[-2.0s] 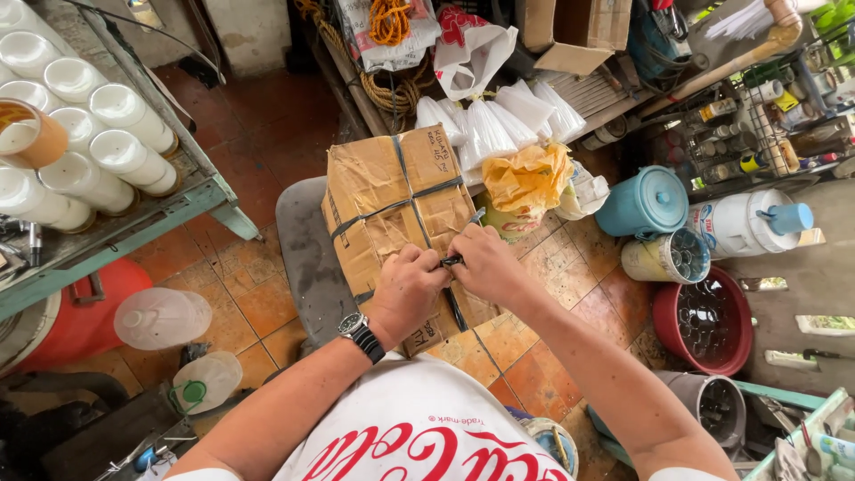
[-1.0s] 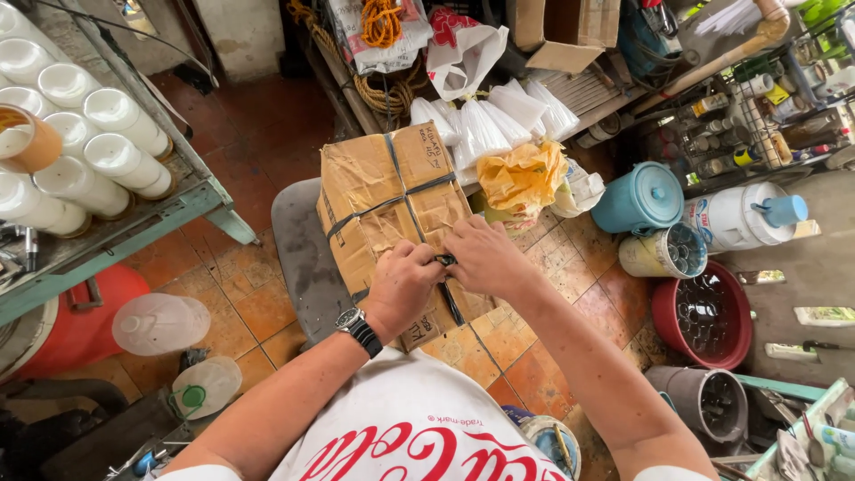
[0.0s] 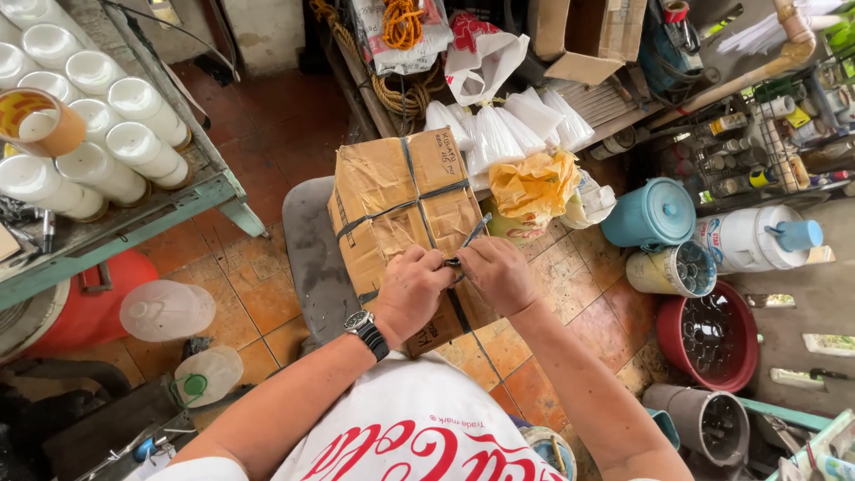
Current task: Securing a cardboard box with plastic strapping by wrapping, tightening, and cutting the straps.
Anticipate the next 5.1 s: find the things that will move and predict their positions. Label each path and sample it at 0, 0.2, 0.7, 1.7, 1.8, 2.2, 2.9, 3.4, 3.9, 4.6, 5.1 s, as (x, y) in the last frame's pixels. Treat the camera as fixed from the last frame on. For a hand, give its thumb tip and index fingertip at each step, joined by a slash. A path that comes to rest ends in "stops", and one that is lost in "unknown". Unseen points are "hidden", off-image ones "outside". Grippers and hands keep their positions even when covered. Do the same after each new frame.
black plastic strapping: (456, 261) (457, 260) (459, 264) (473, 260) (472, 261) (471, 260) (462, 265) (470, 263) stops
left hand: (452, 281)/(442, 289) (454, 284)/(442, 290) (453, 282)/(450, 283) (452, 260)/(440, 268) (454, 264)/(438, 270) (456, 263)/(447, 263) (466, 226)/(471, 227) (464, 260)/(464, 260) (467, 279)/(481, 265) (451, 254)/(450, 254) (459, 243)/(468, 258)
right hand: (462, 255)/(463, 257) (480, 259)/(488, 278) (461, 272)/(456, 289) (469, 274)/(460, 289) (468, 274)/(460, 289) (471, 274)/(461, 287) (473, 271)/(463, 281) stops

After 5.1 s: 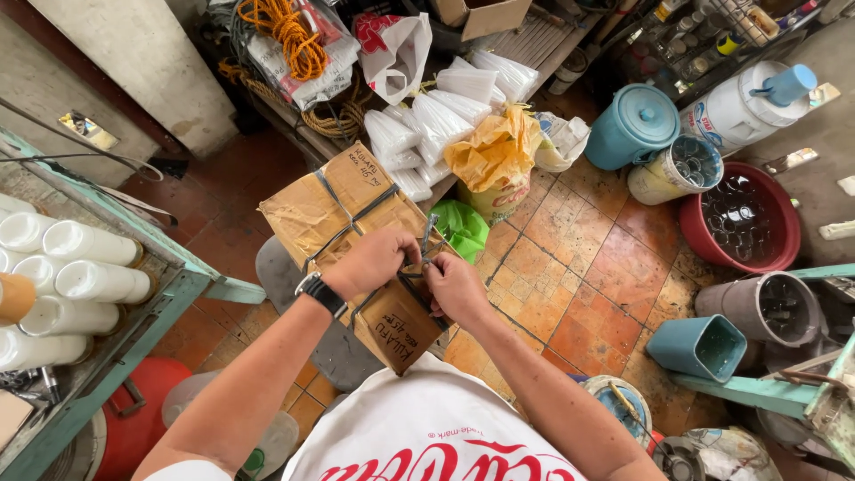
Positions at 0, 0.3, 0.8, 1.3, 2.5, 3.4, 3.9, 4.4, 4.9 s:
black plastic strapping: (421, 262) (419, 263) (425, 261) (415, 273) (373, 291) (412, 274) (405, 272) (392, 273) (399, 275)
left hand: (403, 248)/(417, 258) (409, 271)/(412, 267) (406, 254)/(406, 259) (409, 301)/(380, 321) (315, 368)/(319, 360) (401, 272)/(400, 275) (394, 268)/(388, 278) stops
right hand: (427, 266)/(422, 279) (427, 267)/(424, 281) (431, 264)/(426, 278) (430, 265)/(428, 280) (424, 264)/(424, 282) (428, 270)/(425, 282) (413, 287)/(409, 272) (403, 290)/(413, 293) (400, 296)/(419, 304)

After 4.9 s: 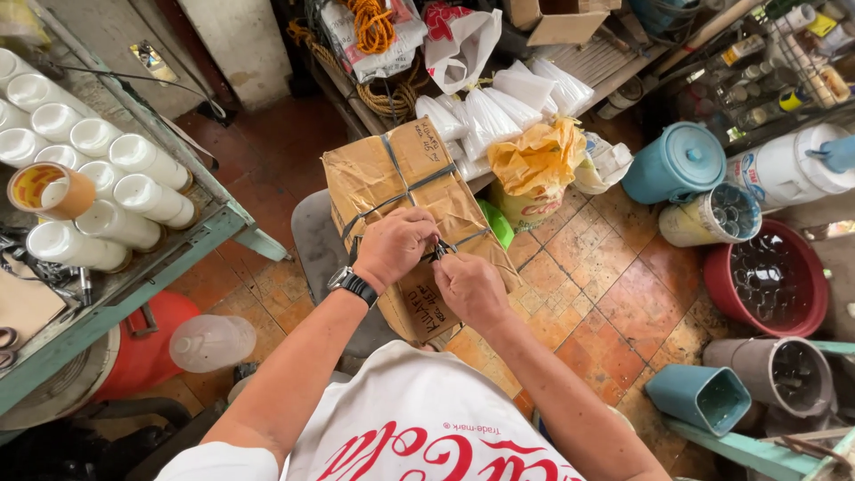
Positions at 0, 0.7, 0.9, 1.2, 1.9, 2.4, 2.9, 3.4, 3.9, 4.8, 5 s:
black plastic strapping: (440, 247) (444, 261) (442, 257) (440, 257) (432, 257) (436, 253) (444, 248) (449, 250) (447, 247) (360, 219) (353, 234)
left hand: (435, 233)/(429, 246) (444, 246)/(435, 252) (442, 243)/(433, 251) (436, 240)/(430, 250) (408, 256)/(402, 264) (405, 238)/(412, 232) (436, 248)/(434, 251) (439, 253)/(437, 259) (435, 251)/(437, 257) (425, 239)/(429, 247) (406, 237)/(415, 244)
right hand: (436, 267)/(452, 279) (443, 278)/(457, 278) (445, 269)/(451, 262) (445, 270)/(449, 274) (451, 263)/(457, 267) (453, 260)/(459, 265) (454, 258)/(459, 264) (453, 260)/(460, 265) (451, 255)/(447, 238) (378, 229)/(391, 234) (365, 249)/(385, 252)

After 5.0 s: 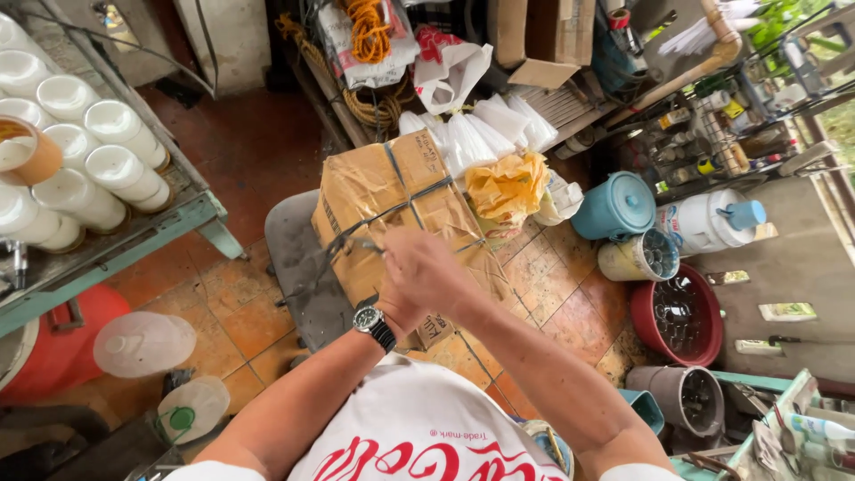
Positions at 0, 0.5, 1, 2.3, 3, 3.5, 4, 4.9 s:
black plastic strapping: (363, 244) (350, 259) (367, 257) (380, 286) (368, 420) (434, 473) outside (230, 361)
left hand: (409, 252)/(417, 259) (409, 295)/(404, 281) (410, 275)/(408, 278) (441, 280)/(431, 284) (399, 339)/(402, 335) outside outside outside
right hand: (382, 261)/(401, 265) (371, 272)/(383, 277) (392, 273)/(391, 283) (408, 285)/(407, 308) (384, 417)/(376, 417) outside outside/(484, 477) (409, 427)/(399, 387)

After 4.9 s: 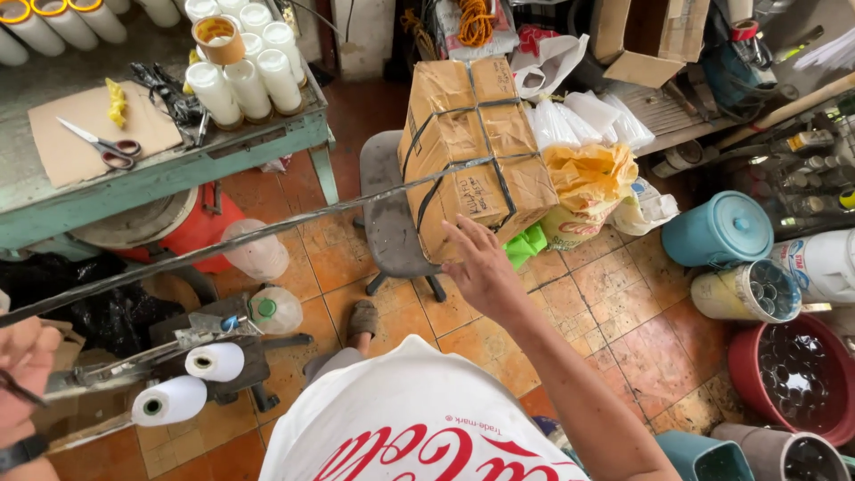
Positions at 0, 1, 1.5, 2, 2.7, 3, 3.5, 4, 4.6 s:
black plastic strapping: (321, 211) (469, 166) (481, 133) (494, 105) (489, 117) (490, 110) (476, 70) (488, 97) (473, 112)
left hand: outside (444, 169)/(450, 150) (455, 129)/(457, 135) (478, 88)/(479, 90) (471, 102)/(474, 107) (476, 95)/(475, 100) (477, 41)/(478, 49) (476, 96)/(469, 86) (477, 95)/(469, 94)
right hand: (446, 268)/(444, 228) (490, 175)/(494, 155) (503, 149)/(498, 149) (501, 115)/(497, 121) (498, 117)/(498, 118) (500, 113)/(498, 111) (488, 90)/(484, 83) (492, 106)/(489, 108) (483, 104)/(478, 111)

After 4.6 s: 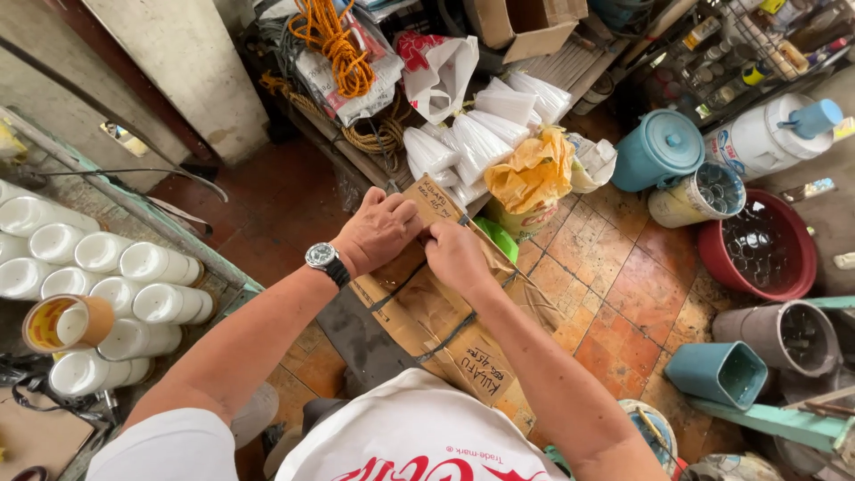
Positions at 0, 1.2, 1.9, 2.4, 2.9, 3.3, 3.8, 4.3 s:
black plastic strapping: (421, 247) (426, 261) (407, 343) (463, 297) (473, 303) (481, 293) (519, 297) (480, 290)
left hand: (415, 225)/(405, 226) (410, 261)/(401, 264) (380, 462)/(363, 475) (412, 465)/(399, 465) (455, 295)/(464, 287) (453, 280)/(453, 283) (429, 298)/(439, 289) (435, 294)/(436, 290)
right hand: (429, 239)/(425, 242) (436, 246)/(427, 239) (491, 332)/(477, 335) (476, 309)/(462, 308) (503, 296)/(484, 290) (521, 309)/(502, 301) (597, 294)/(586, 289) (545, 298)/(547, 253)

